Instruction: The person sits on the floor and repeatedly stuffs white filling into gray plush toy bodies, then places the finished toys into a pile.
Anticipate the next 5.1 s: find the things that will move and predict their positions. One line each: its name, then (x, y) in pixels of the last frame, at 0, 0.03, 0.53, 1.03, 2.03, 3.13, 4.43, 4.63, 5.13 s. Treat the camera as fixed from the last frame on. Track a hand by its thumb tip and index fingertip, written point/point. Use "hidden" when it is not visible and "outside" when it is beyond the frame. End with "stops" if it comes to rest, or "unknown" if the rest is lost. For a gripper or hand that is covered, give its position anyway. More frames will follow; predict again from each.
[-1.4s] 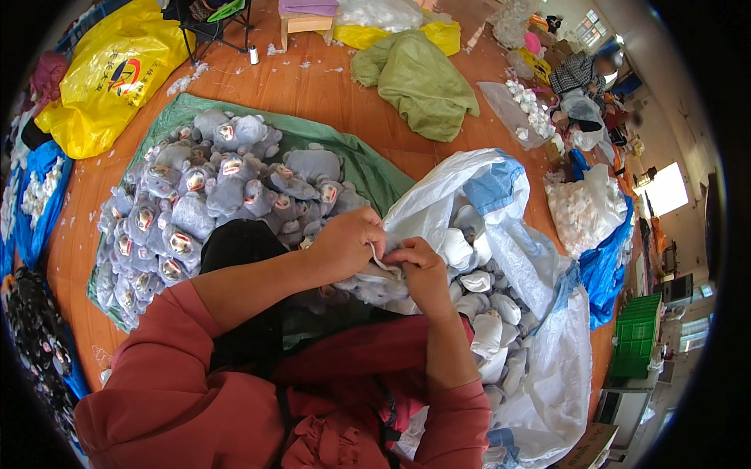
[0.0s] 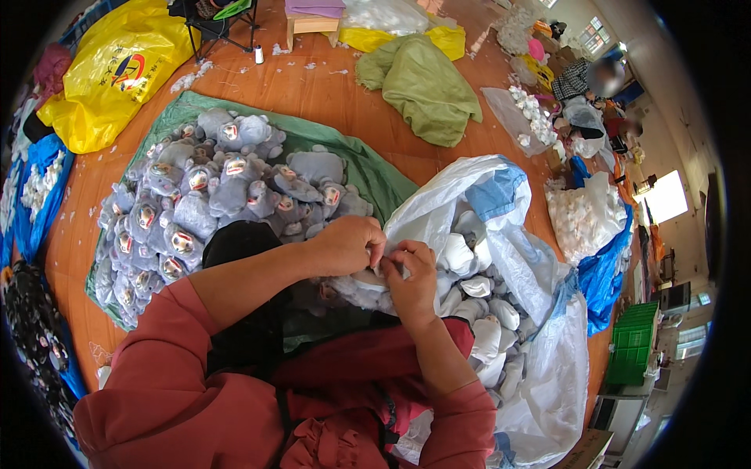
gray plush toy: (368, 285) (368, 285) (373, 272) (376, 271) (380, 270) (387, 277) (396, 276) (391, 274) (407, 275)
left hand: (362, 261)/(368, 263) (363, 260)/(371, 260) (366, 249)/(382, 240) (365, 254)/(379, 237) (383, 254)/(389, 238) (385, 257)/(389, 249) (387, 261)/(388, 246) (380, 252)/(382, 239) (388, 285)/(406, 254)
right hand: (385, 266)/(391, 261) (386, 264)/(392, 259) (387, 267)/(392, 264) (394, 266)/(400, 261) (393, 261)/(406, 249) (401, 266)/(403, 251) (408, 266)/(405, 246) (402, 268)/(400, 244) (421, 262)/(421, 238)

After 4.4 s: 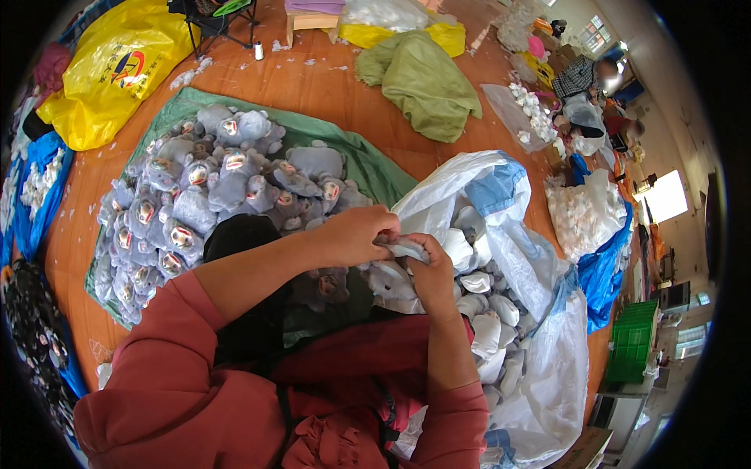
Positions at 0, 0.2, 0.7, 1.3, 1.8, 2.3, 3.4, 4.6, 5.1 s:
gray plush toy: (395, 270) (390, 268) (406, 268) (382, 259) (384, 266) (411, 249) (415, 217) (220, 174) (226, 169)
left hand: (387, 254)/(388, 239) (380, 245)/(382, 232) (388, 278)/(406, 247) (397, 227)/(390, 220) (400, 219)/(388, 209) (392, 227)/(379, 221) (404, 246)/(406, 220) (229, 215)/(221, 182) (243, 205)/(235, 171)
right hand: (408, 260)/(405, 239) (402, 261)/(400, 238) (422, 255)/(421, 231) (424, 237)/(412, 234) (434, 235)/(425, 231) (471, 233)/(455, 226) (422, 246)/(427, 224) (414, 237)/(409, 230) (411, 238)/(407, 230)

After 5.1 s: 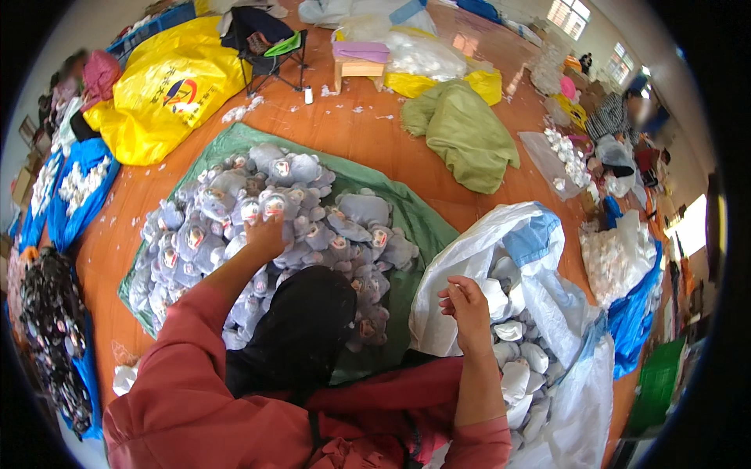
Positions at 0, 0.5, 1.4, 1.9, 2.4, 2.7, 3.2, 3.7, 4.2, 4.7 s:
gray plush toy with white lining: hidden hidden (436, 429) (436, 427) (438, 426) (451, 425) (538, 344) (460, 255) (428, 308) (464, 280)
left hand: (294, 244)/(287, 211) (477, 428)/(510, 397) outside outside outside outside (470, 311)/(481, 298) (434, 233)/(425, 213) (429, 292)/(438, 265) (459, 277)/(455, 251)
right hand: (452, 286)/(449, 279) (510, 303)/(507, 297) (437, 427)/(453, 431) (422, 423)/(450, 425) (424, 425)/(452, 425) (439, 425)/(468, 422) (558, 354)/(562, 341) (473, 285)/(493, 256) (412, 314)/(441, 259) (483, 266)/(479, 257)

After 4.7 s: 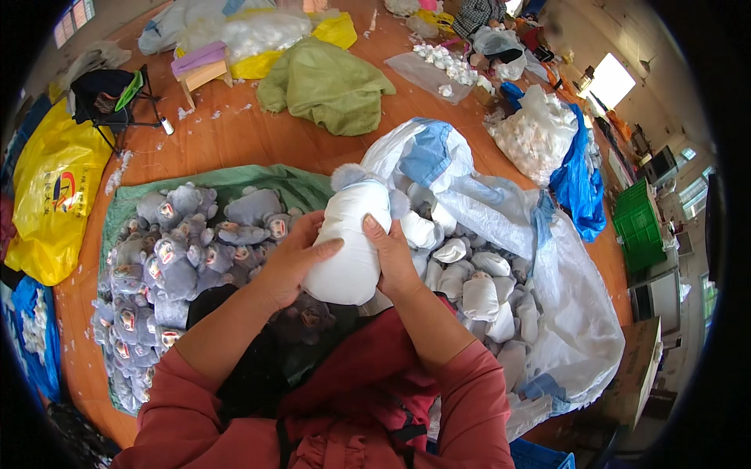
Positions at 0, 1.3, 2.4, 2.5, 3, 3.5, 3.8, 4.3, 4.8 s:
gray plush toy with white lining: (352, 240) (347, 258) (324, 310) (334, 308) (355, 285) (344, 272) (333, 270) (338, 277) (346, 281)
left hand: (339, 243)/(332, 214) (352, 262)/(325, 219) (340, 277)/(320, 271) (344, 276)/(326, 265) (366, 315)/(370, 272) (348, 285)/(348, 229) (336, 283)/(339, 219) (340, 295)/(352, 227) (350, 296)/(365, 232)
right hand: (366, 216)/(365, 206) (355, 236)/(340, 217) (329, 286)/(333, 265) (331, 287)/(331, 265) (344, 272)/(333, 267) (342, 268)/(341, 248) (344, 279)/(336, 255) (332, 280)/(337, 259) (346, 264)/(347, 249)

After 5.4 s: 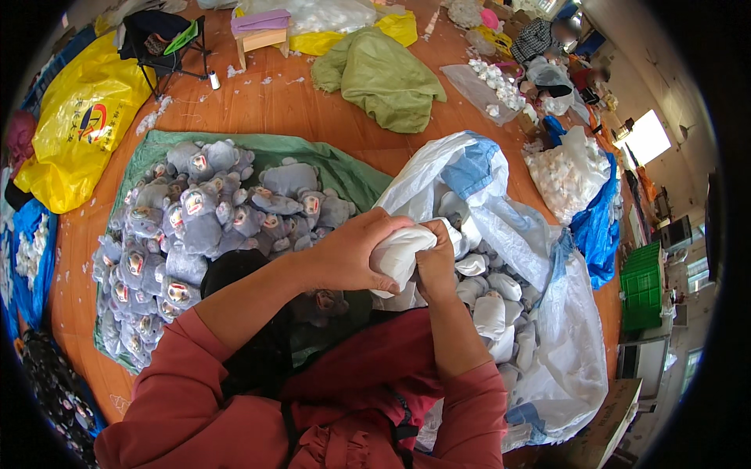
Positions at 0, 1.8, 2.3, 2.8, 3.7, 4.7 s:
gray plush toy with white lining: (397, 256) (391, 251) (394, 239) (382, 231) (396, 227) (398, 248)
left hand: (393, 291)/(410, 225) (384, 263)/(403, 247) (385, 257)/(395, 225) (359, 211)/(363, 199) (394, 265)/(406, 252) (382, 223)/(363, 236)
right hand: (404, 247)/(414, 231) (376, 251)/(390, 232) (395, 240)/(406, 222) (377, 254)/(393, 235) (400, 247)/(417, 244) (413, 244)/(430, 238)

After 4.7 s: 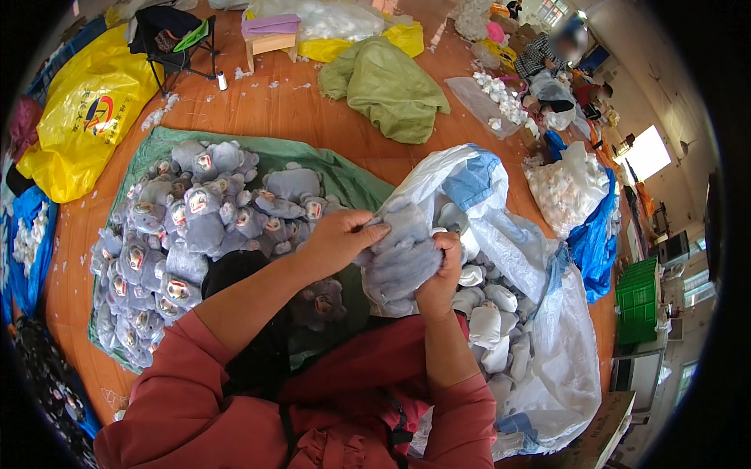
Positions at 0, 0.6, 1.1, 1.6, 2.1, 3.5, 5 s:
gray plush toy with white lining: (399, 256) (390, 252) (375, 267) (386, 270) (388, 271) (376, 265) (365, 268)
left hand: (385, 230)/(365, 242) (363, 206)/(354, 215) (359, 210)/(347, 217) (376, 243)/(371, 235) (388, 266)/(386, 254) (374, 240)/(361, 242) (365, 245)/(362, 247)
right hand: (414, 252)/(431, 247) (420, 254)/(438, 254) (407, 260)/(422, 256) (406, 264)/(411, 250) (406, 263)/(411, 249) (394, 261)/(396, 243) (391, 261)/(401, 259)

